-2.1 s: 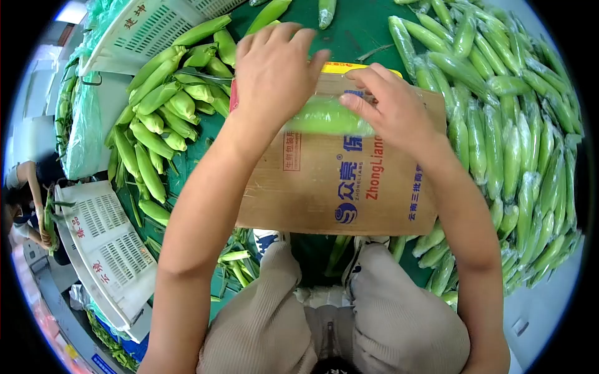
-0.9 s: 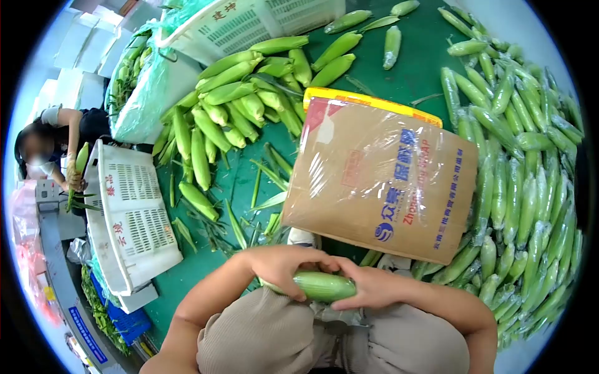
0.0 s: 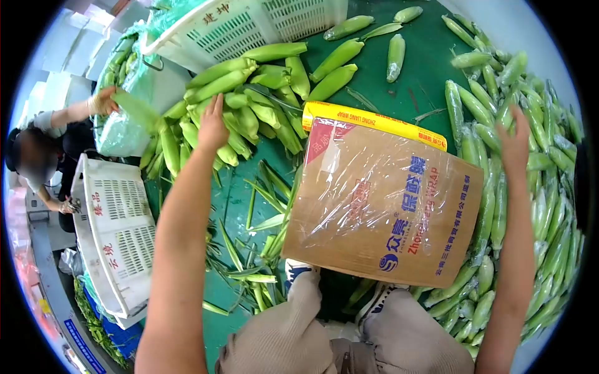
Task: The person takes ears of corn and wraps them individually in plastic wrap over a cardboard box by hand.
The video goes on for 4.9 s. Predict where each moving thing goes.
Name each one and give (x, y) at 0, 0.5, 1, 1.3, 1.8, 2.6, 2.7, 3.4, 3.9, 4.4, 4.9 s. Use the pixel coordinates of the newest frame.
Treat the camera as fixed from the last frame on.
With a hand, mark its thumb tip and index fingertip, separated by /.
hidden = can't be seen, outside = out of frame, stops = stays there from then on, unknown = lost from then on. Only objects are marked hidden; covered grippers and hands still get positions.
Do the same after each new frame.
green ear of corn: (208, 126) (254, 127) (389, 189) (389, 192) (388, 175) (395, 196) (398, 174) (372, 298) (332, 296) (370, 202) hidden
yellow roll of plastic wrap: (376, 122) (376, 122) (376, 122) (376, 122) (376, 122) (376, 122) (376, 122) (401, 129) (395, 124) stops
left hand: (219, 121)/(221, 91) (267, 128)/(263, 100) (381, 180)/(381, 167) (377, 185)/(378, 168) (344, 223)/(353, 178) (394, 159)/(394, 132) (405, 143)/(406, 120) (350, 317)/(356, 296) (317, 267)/(317, 246) (355, 184)/(357, 165) (238, 123)/(241, 128)
right hand: (500, 127)/(507, 108) (438, 254)/(441, 223) (440, 245)/(443, 231) (456, 242)/(456, 236) (407, 207)/(420, 171) (410, 228)/(423, 190) (415, 206)/(427, 163) (397, 204)/(386, 179) (354, 327)/(353, 286) (382, 273)/(367, 237) (472, 212)/(481, 183)

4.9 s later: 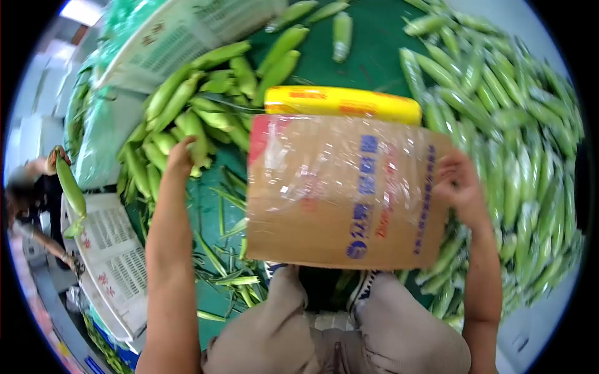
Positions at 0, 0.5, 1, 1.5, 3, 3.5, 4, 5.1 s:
green ear of corn: (193, 138) (353, 181) (340, 156) (367, 188) (338, 325) (279, 274) (463, 57) hidden
green ear of corn: hidden hidden hidden hidden hidden hidden (191, 130) (356, 166)
left hand: (192, 134)/(197, 139) (323, 183)/(352, 148) (300, 207)/(288, 165) (278, 193)/(275, 185) (313, 339)/(333, 315) (282, 252)/(239, 210) (191, 123)/(194, 124) (335, 183)/(359, 146)
right hand: (440, 185)/(446, 151) (425, 203)/(425, 199) (358, 177)/(372, 144) (376, 210)/(392, 184) (348, 208)/(343, 165) (297, 295)/(308, 240) (476, 106)/(472, 111) (382, 177)/(392, 145)

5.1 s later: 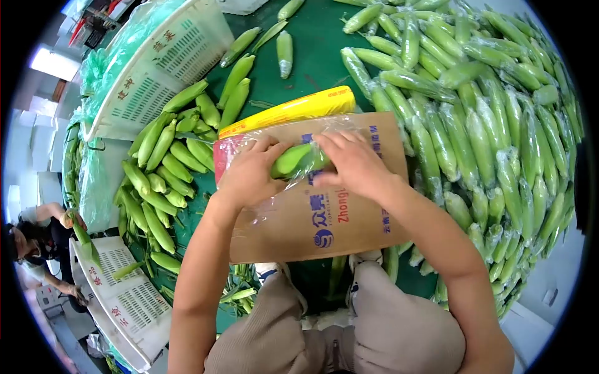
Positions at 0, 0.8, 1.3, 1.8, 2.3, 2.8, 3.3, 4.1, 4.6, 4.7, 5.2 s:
green ear of corn: (295, 161) (297, 216) (288, 143) (323, 278) (293, 311) (213, 202) (469, 48) hidden hidden hidden hidden
green ear of corn: hidden hidden (135, 178) (135, 178) (135, 178) (135, 178) (135, 178) (300, 185) (278, 172) (279, 175) (293, 204)
left hand: (281, 180)/(293, 143) (288, 233)/(272, 207) (291, 157)/(292, 122) (308, 297)/(307, 274) (288, 309)/(297, 298) (179, 181)/(176, 143) (150, 180)/(138, 179) (273, 204)/(283, 170) (265, 232)/(249, 206) (249, 215)/(243, 203) (285, 210)/(271, 184)
right hand: (322, 165)/(322, 135) (323, 231)/(319, 199) (297, 156)/(305, 135) (300, 208)/(279, 176) (317, 323)/(313, 306) (257, 261)/(243, 242) (457, 64)/(464, 62) (391, 197)/(391, 187) (322, 186)/(317, 155) (323, 188)/(323, 158) (323, 205)/(321, 168)

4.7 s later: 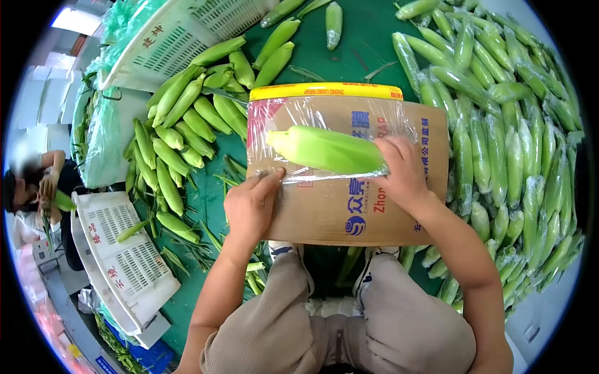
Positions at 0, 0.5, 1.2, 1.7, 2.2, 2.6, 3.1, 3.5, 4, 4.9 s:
green ear of corn: (328, 151) (341, 186) (364, 196) (316, 300) (357, 130) (512, 53) hidden hidden hidden hidden
green ear of corn: hidden hidden hidden (222, 239) (222, 239) (222, 239) (195, 213) (342, 149) (327, 132) (335, 113)
left hand: (280, 189)/(276, 174) (325, 190)/(314, 158) (339, 211)/(343, 179) (299, 316)/(325, 277) (253, 184)/(251, 162) (233, 237)/(216, 224) (206, 241)/(182, 217) (315, 169)/(329, 130) (272, 176)/(265, 158) (324, 130)/(345, 98)
right hand: (367, 173)/(376, 141) (367, 192)/(374, 151) (340, 152)/(323, 126) (342, 313)/(327, 272) (347, 183)/(359, 148) (512, 64)/(510, 56) (414, 199)/(405, 162) (432, 174)/(428, 159) (359, 156)/(361, 121) (348, 128)/(355, 104)

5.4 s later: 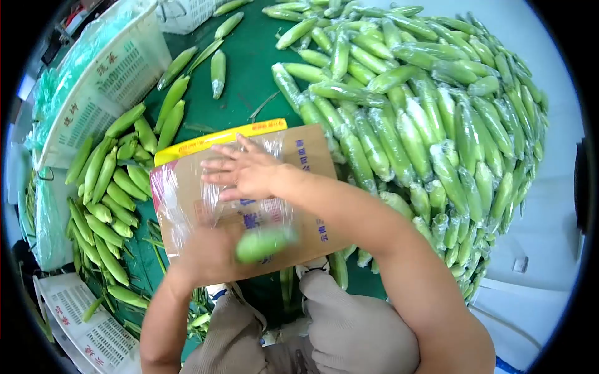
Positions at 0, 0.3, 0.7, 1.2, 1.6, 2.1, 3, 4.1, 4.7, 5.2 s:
green ear of corn: (257, 245) (263, 326) (209, 300) (316, 70) hidden hidden hidden hidden hidden hidden
green ear of corn: hidden hidden hidden (108, 202) (120, 195) (191, 165) (194, 179) (193, 158) (274, 298) (218, 303)
left hand: (244, 270)/(239, 243) (252, 344)/(261, 318) (167, 289)/(175, 262) (133, 199)/(130, 198) (123, 196)/(122, 204) (180, 206)/(160, 170) (179, 231)/(168, 206) (206, 174)/(206, 141) (257, 318)/(258, 295) (170, 303)/(170, 280)
right hand: (223, 198)/(203, 175) (250, 285)/(225, 252) (259, 334)/(246, 327) (309, 134)/(311, 113) (352, 114)/(347, 104) (289, 204)/(269, 191) (240, 194)/(225, 160) (233, 176)/(226, 140) (224, 215)/(204, 190) (256, 314)/(235, 281)

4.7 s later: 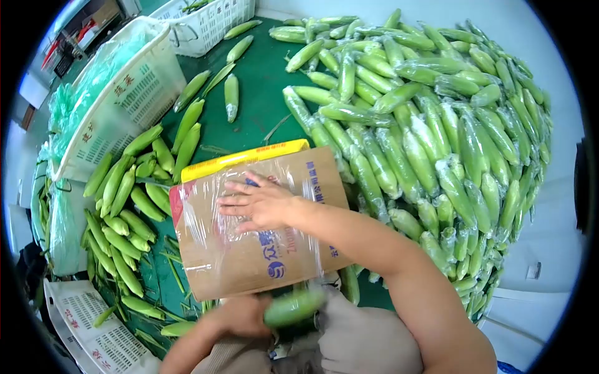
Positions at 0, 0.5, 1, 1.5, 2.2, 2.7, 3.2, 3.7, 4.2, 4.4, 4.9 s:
green ear of corn: (285, 309) (233, 312) (268, 154) hidden hidden hidden hidden hidden hidden hidden hidden
green ear of corn: (180, 329) (180, 329) (180, 329) (181, 330) (255, 203) (231, 203) (249, 252) (244, 185) (286, 294) (284, 326) (221, 299)
left hand: (269, 329)/(270, 307) (187, 310)/(189, 290) (190, 271)/(177, 261) (174, 325)/(178, 327) (240, 220)/(242, 192) (209, 249)/(197, 228) (245, 266)/(234, 240) (239, 202)/(246, 166) (268, 316)/(263, 293) (261, 352)/(275, 314) (187, 286)/(184, 277)
right hand: (240, 232)/(221, 209) (268, 325)/(249, 294) (298, 193)/(304, 172) (341, 152)/(341, 135) (319, 204)/(317, 196) (264, 217)/(261, 188) (280, 256)/(265, 227) (255, 197)/(256, 177) (246, 219)/(227, 201) (252, 252)/(233, 226) (260, 316)/(245, 284)

